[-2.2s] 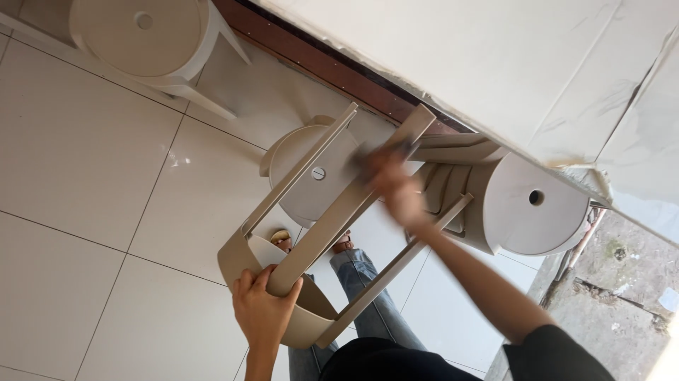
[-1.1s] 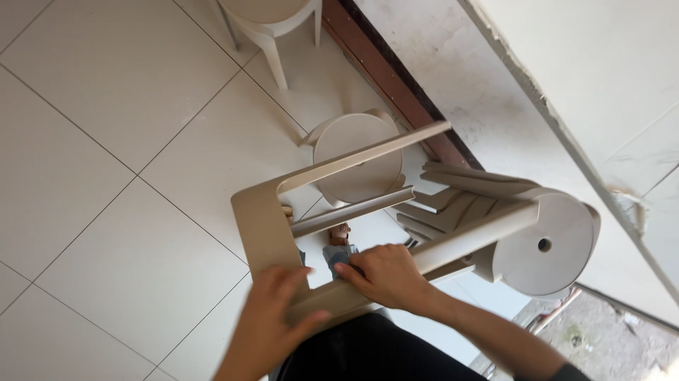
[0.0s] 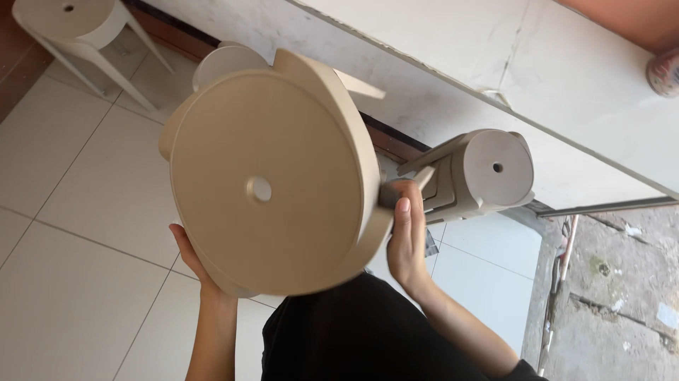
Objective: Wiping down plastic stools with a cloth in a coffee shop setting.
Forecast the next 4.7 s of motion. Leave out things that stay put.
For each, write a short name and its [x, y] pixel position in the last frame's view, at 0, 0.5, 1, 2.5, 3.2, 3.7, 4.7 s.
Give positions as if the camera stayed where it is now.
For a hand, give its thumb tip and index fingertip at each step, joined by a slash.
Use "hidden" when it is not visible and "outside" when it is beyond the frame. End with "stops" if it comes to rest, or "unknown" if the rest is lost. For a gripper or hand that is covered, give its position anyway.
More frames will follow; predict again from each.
beige plastic stool: [278, 182] [259, 130] [175, 201] [248, 232] [273, 229] [261, 247] [267, 237]
dark gray cloth: [389, 195] [350, 207] [332, 209] [256, 155] [299, 183] [270, 246] [273, 237]
left hand: [174, 228]/[208, 198] [119, 178]/[192, 147] [84, 144]/[182, 129] [220, 202]/[260, 189] [261, 210]/[278, 230] [247, 217]/[280, 233] [253, 215]/[282, 236]
right hand: [395, 201]/[383, 198] [363, 210]/[375, 178] [353, 220]/[348, 192] [264, 175]/[254, 165] [314, 205]/[297, 199] [301, 238]/[284, 238] [305, 243]/[288, 239]

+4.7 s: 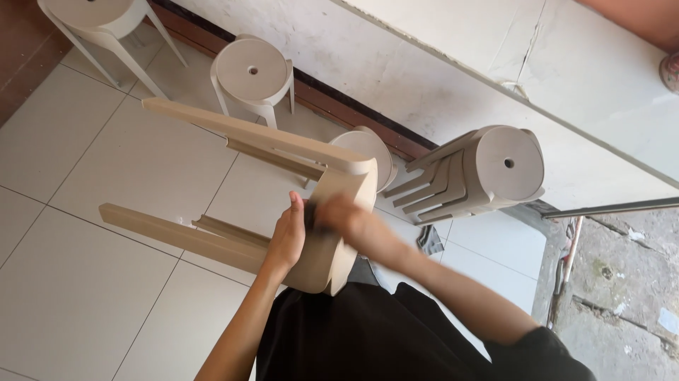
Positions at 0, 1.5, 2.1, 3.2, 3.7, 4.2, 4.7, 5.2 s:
beige plastic stool: [302, 217] [316, 201] [336, 198] hidden hidden [303, 202] [323, 274] [305, 264]
dark gray cloth: [313, 215] [376, 179] [306, 217] [347, 157] stops
light gray cloth: [429, 240] [429, 240] [429, 240] [429, 240] [429, 240] [404, 231] [350, 249] [328, 245]
left hand: [292, 194]/[314, 218] [270, 236]/[281, 244] [277, 210]/[297, 215] unknown
right hand: [341, 222]/[325, 217] [380, 184]/[364, 169] [352, 215]/[337, 200] [414, 241]/[415, 241] [404, 253]/[408, 250] [419, 234]/[412, 227] [357, 301]/[337, 284] [342, 297]/[334, 271]

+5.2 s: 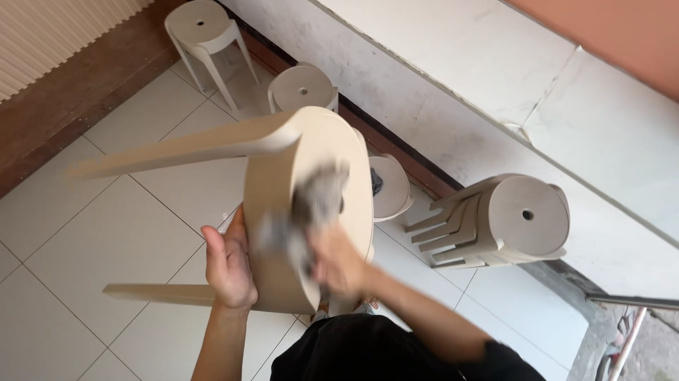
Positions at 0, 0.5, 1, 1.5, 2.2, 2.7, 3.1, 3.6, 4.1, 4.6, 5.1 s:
beige plastic stool: [281, 212] [277, 187] [297, 168] [323, 128] [356, 148] [356, 189] [341, 195] [334, 215] [321, 227] [308, 185] [311, 181]
light gray cloth: [310, 210] [314, 224] [306, 172] [331, 143] [375, 154] [358, 139] [393, 204] [362, 192] [320, 182] [369, 210] [389, 184]
left hand: [194, 227]/[258, 197] [217, 186]/[272, 158] [229, 167]/[286, 151] [256, 125]/[307, 115] [308, 156]/[329, 140] [367, 215]/[366, 194] [333, 253]/[337, 228] [299, 182]/[329, 211] [289, 201]/[287, 222] [260, 199]/[302, 201] [236, 213]/[290, 196]
right hand: [314, 267]/[311, 237] [310, 277]/[298, 258] [289, 237]/[288, 206] [316, 196]/[315, 164] [348, 198]/[350, 171] [356, 133]/[363, 117] [370, 187]/[388, 200] [368, 219]/[363, 209] [328, 221]/[309, 194] [355, 253]/[357, 218] [399, 209]/[391, 188]

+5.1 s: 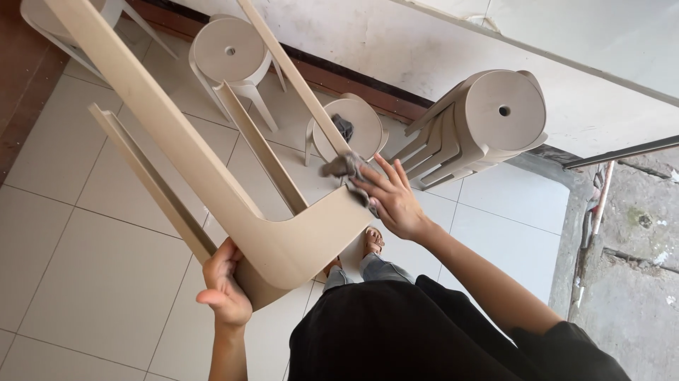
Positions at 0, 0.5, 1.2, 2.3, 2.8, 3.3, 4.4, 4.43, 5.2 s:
beige plastic stool: [265, 217] [274, 212] [305, 229] [288, 239] [290, 240] [279, 224] [321, 197] [320, 198] [294, 175]
light gray cloth: [351, 176] [341, 174] [308, 190] [312, 233] [398, 103] [367, 223] [332, 255] [330, 254] [279, 219]
left hand: [193, 301]/[250, 235] [147, 287]/[197, 258] [254, 211]/[289, 204] [304, 289]/[292, 274] [280, 282]/[270, 267] [223, 239]/[243, 231] [288, 187]/[308, 204] [287, 188]/[305, 203] [240, 207]/[265, 221]
right hand: [370, 199]/[354, 180] [334, 164]/[330, 180] [349, 222]/[324, 210] [303, 229]/[320, 222] [391, 85]/[403, 90] [340, 254]/[344, 243] [344, 286]/[330, 262] [341, 283]/[325, 259] [302, 232]/[277, 205]

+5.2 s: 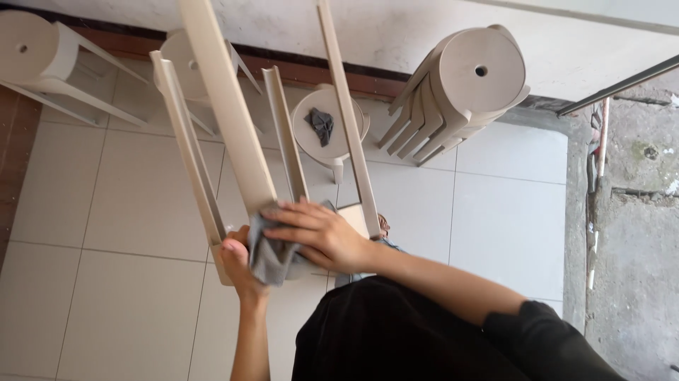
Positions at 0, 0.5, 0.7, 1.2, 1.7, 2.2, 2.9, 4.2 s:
beige plastic stool: [281, 196] [305, 245] [305, 238] [341, 237] [385, 224] [349, 202] [310, 236] [325, 240]
light gray cloth: [274, 246] [353, 60] [294, 253] [413, 216] [531, 180] [596, 90] [345, 207] [415, 84]
left hand: [231, 242]/[261, 247] [275, 263]/[286, 278] [289, 260]/[294, 274] [303, 261]/[292, 268] [353, 219]/[342, 229] [331, 239]/[317, 222] [324, 273]/[297, 245] [285, 240]/[298, 255]
right hand: [300, 253]/[269, 232] [363, 76]/[351, 56] [300, 255]/[311, 248] [449, 163]/[454, 165] [551, 184]/[556, 198] [611, 96]/[598, 118] [301, 235]/[324, 244] [434, 105]/[432, 100]

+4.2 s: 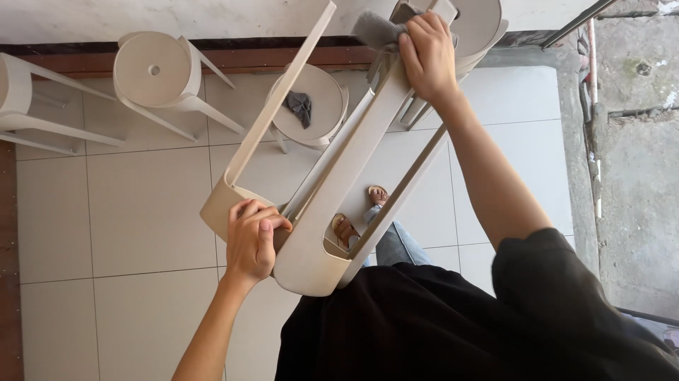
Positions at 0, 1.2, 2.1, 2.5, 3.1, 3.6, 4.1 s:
beige plastic stool: [313, 212] [266, 217] [251, 287] outside outside outside outside
light gray cloth: [382, 29] [325, 216] [272, 282] [255, 370] [249, 357] outside outside
left hand: [269, 217]/[288, 232] [202, 256]/[248, 240] [228, 367]/[247, 315] outside outside outside outside
right hand: [405, 49]/[403, 44] [340, 265]/[322, 234] [312, 327]/[273, 289] [269, 362]/[264, 370] [206, 368]/[220, 375] outside outside

